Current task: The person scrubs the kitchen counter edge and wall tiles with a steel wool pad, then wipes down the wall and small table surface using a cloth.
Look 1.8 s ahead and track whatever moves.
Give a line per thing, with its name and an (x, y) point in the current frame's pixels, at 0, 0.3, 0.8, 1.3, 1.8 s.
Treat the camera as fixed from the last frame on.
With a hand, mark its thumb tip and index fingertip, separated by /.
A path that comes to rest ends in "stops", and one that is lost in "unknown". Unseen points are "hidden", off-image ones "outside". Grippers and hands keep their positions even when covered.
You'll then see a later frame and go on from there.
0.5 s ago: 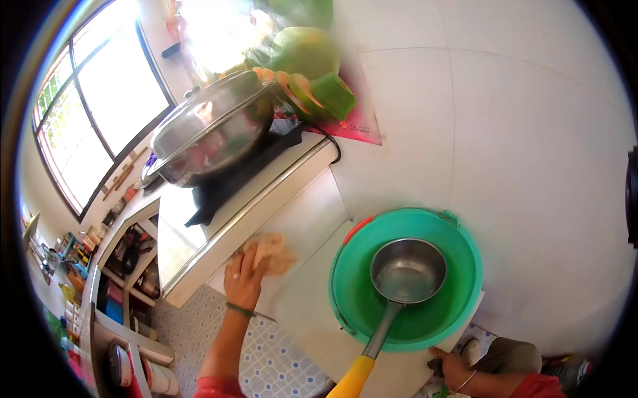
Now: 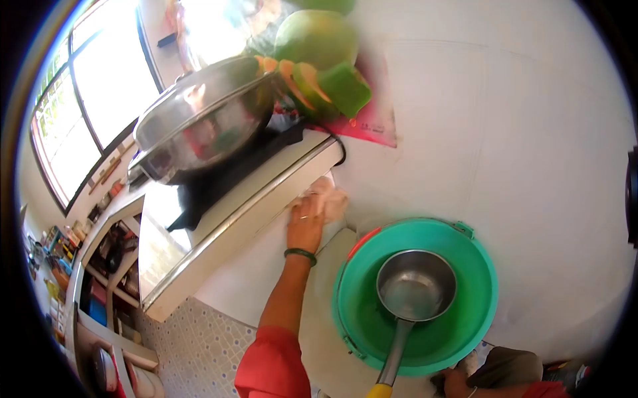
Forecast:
beige cloth: (328, 200) (321, 254) (232, 329) (309, 234) (345, 171)
left hand: (316, 217)/(319, 202) (315, 268)/(317, 259) (241, 340)/(235, 325) (286, 257)/(302, 242) (331, 180)/(334, 174)

